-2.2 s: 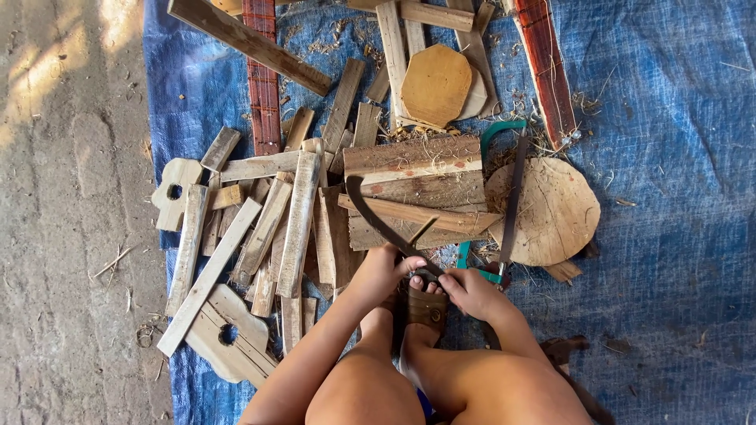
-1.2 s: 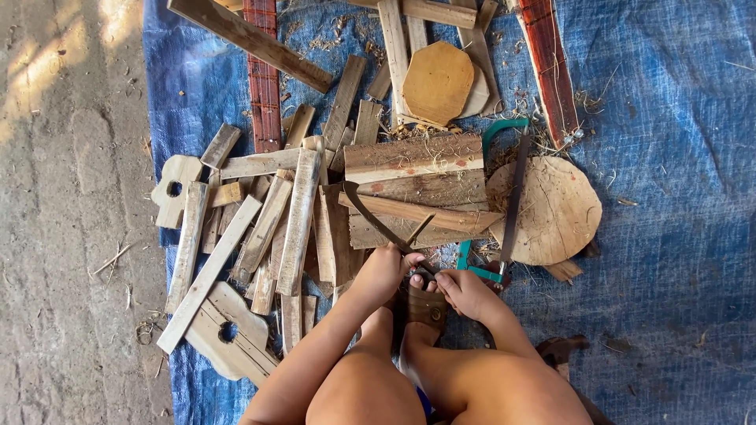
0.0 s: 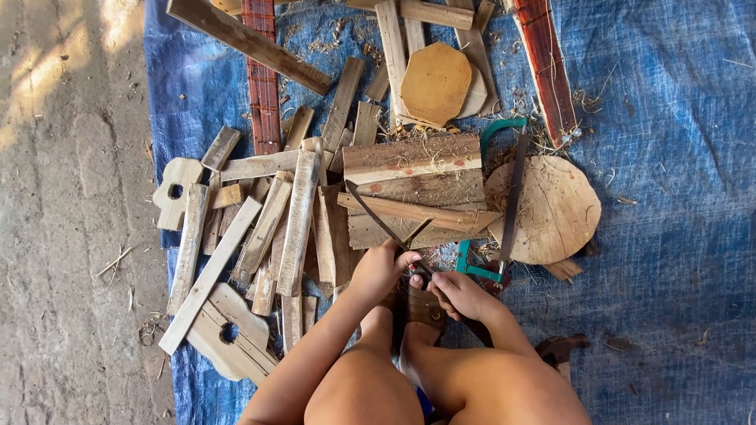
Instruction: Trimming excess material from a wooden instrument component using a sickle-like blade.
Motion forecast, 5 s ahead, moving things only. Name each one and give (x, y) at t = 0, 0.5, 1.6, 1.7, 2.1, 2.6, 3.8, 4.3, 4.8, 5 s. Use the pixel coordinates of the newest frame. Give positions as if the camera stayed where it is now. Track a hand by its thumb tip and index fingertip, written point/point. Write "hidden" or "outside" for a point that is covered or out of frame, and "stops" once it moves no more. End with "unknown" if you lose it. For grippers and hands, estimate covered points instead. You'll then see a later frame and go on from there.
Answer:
curved sickle with long dark handle: (406, 248) (422, 257) (421, 257) (421, 257) (421, 256) (420, 256) (416, 257) (424, 256) stops
right hand: (438, 271)/(438, 296) (434, 269)/(438, 283) (432, 269)/(444, 271) (430, 269)/(438, 279) (434, 267)/(443, 268) (437, 270)/(439, 288) (436, 271)/(442, 296) (434, 268)/(438, 269) (430, 273)/(436, 271) (435, 266)/(448, 263)

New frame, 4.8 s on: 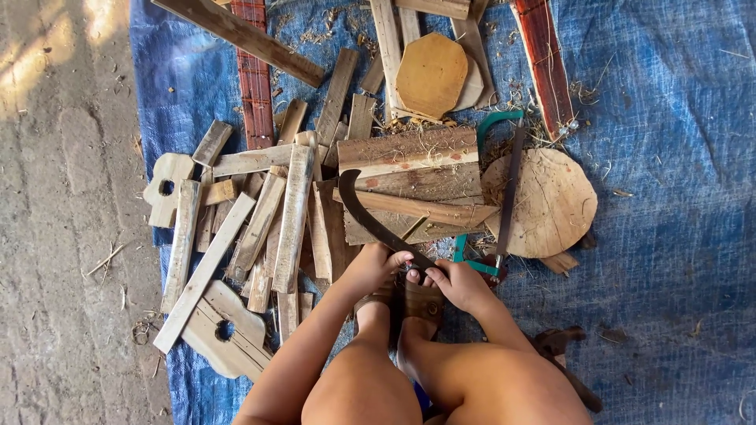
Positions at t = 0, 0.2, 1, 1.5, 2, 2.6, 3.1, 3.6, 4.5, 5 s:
curved sickle with long dark handle: (418, 256) (421, 252) (421, 251) (421, 247) (416, 253) (416, 253) (404, 242) (402, 244) (417, 254) (407, 253)
left hand: (405, 259)/(397, 265) (406, 243)/(396, 262) (407, 245)/(397, 259) (407, 242)/(397, 257) (411, 248)/(397, 259) (409, 250)/(397, 259) (408, 247)/(400, 257) (409, 249)/(402, 258) (407, 249)/(397, 262) (411, 260)/(400, 266)
right hand: (427, 269)/(433, 266) (432, 262)/(444, 258) (432, 261)/(441, 266) (432, 258)/(443, 261) (429, 263)/(432, 278) (429, 262)/(436, 286) (431, 261)/(436, 287) (432, 265)/(436, 289) (431, 264)/(436, 270) (433, 271)/(437, 296)

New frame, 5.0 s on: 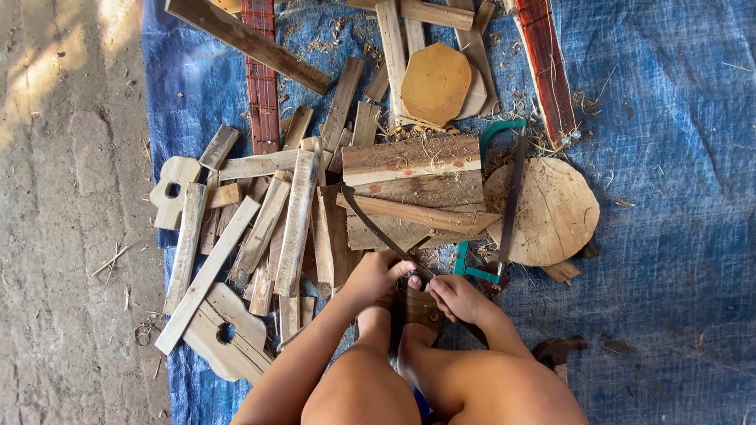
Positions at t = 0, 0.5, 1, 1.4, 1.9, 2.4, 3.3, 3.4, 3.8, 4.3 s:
curved sickle with long dark handle: (409, 259) (420, 259) (426, 257) (424, 259) (470, 228) (448, 252) (423, 265) stops
thin wooden stick: (410, 250) (411, 239) (403, 239) (410, 239) (398, 254) (396, 248) (408, 244) (408, 243) (367, 280) (376, 269)
left hand: (412, 265)/(401, 271) (411, 256)/(401, 267) (405, 252)/(396, 268) (408, 256)/(398, 271) (394, 262)/(388, 284) (390, 257)/(397, 259) (403, 267)/(389, 272) stops
right hand: (434, 276)/(438, 301) (435, 273)/(441, 273) (434, 268)/(448, 268) (438, 273)/(450, 269) (470, 246)/(478, 262) (456, 264)/(455, 288) (436, 273)/(446, 267) (437, 273)/(447, 265) (431, 273)/(434, 275) (434, 272)/(438, 275)

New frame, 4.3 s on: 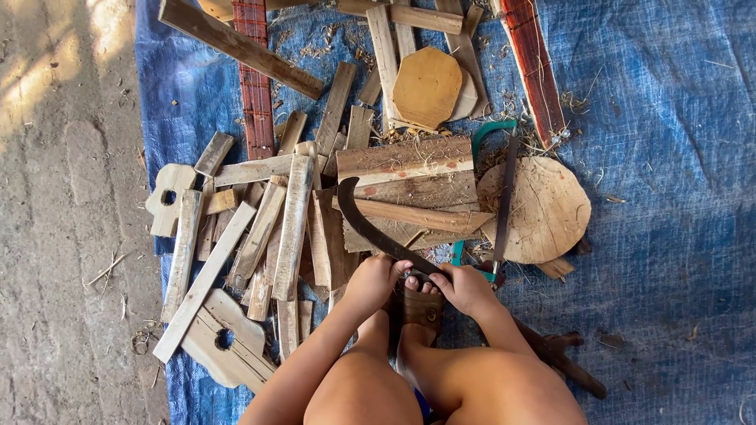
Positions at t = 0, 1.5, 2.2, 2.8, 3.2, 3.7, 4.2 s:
thin wooden stick: (376, 270) (373, 273) (372, 273) (356, 289) (369, 274) (357, 288) (360, 287)
right hand: (433, 272)/(437, 275) (427, 272)/(432, 277) (425, 273)/(432, 276) (429, 273)/(432, 294) (424, 268)/(436, 267) (424, 271)/(428, 283) (425, 271)/(430, 295)

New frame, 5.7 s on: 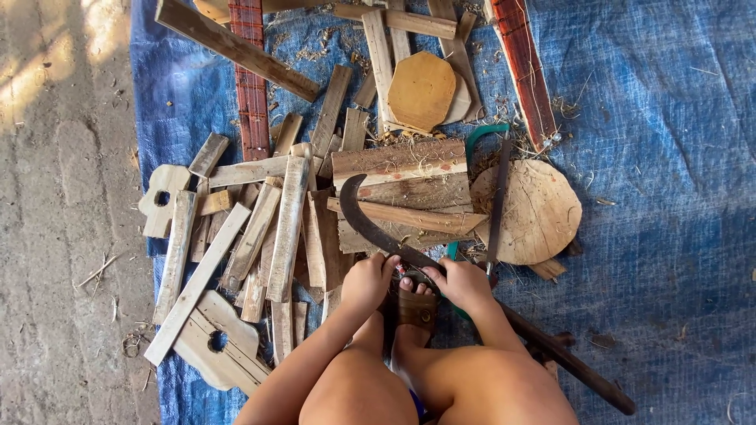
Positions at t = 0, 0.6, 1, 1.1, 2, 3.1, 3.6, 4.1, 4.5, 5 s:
curved sickle with long dark handle: (422, 261) (475, 239) (462, 241) (464, 242) (436, 248) (397, 260) (412, 249) (394, 264) (400, 269) (403, 260)
thin wooden stick: (372, 274) (382, 257) (371, 244) (365, 233) (355, 219) (363, 227) stops
left hand: (396, 259)/(383, 276) (385, 260)/(390, 264) (372, 239)/(386, 238) (365, 227)/(381, 226) (285, 219)/(312, 246) (292, 238)/(318, 256) (290, 239)/(316, 258) (291, 240)/(315, 259) (290, 239)/(315, 259) (282, 240)/(305, 258)
right hand: (427, 268)/(441, 269) (481, 254)/(478, 277) (470, 254)/(468, 277) (472, 253)/(469, 277) (445, 259)/(444, 281) (414, 268)/(424, 294) (424, 258)/(429, 289) (410, 277)/(421, 305) (414, 272)/(422, 299) (416, 271)/(424, 297)

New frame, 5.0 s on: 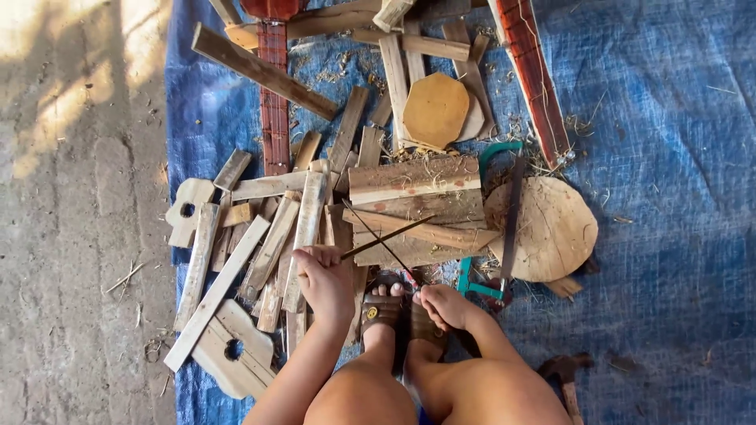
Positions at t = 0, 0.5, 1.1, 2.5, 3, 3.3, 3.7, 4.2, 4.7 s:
curved sickle with long dark handle: (410, 274) (420, 272) (432, 262) (420, 276) (422, 272) (425, 267) (416, 269) (402, 278) (419, 271)
left hand: (293, 249)/(315, 267) (301, 255)/(325, 270) (316, 255)/(338, 275) (301, 258)/(326, 271) (295, 261)/(322, 273) (298, 259)/(324, 272) (292, 257)/(318, 269) (297, 255)/(321, 269) (304, 247)/(322, 269)
right hand: (424, 285)/(431, 312) (430, 281)/(436, 310) (442, 273)/(450, 303) (428, 285)/(435, 309) (432, 284)/(440, 313) (435, 279)/(441, 310) (428, 280)/(435, 310) (417, 289)/(427, 315) (431, 282)/(439, 312)

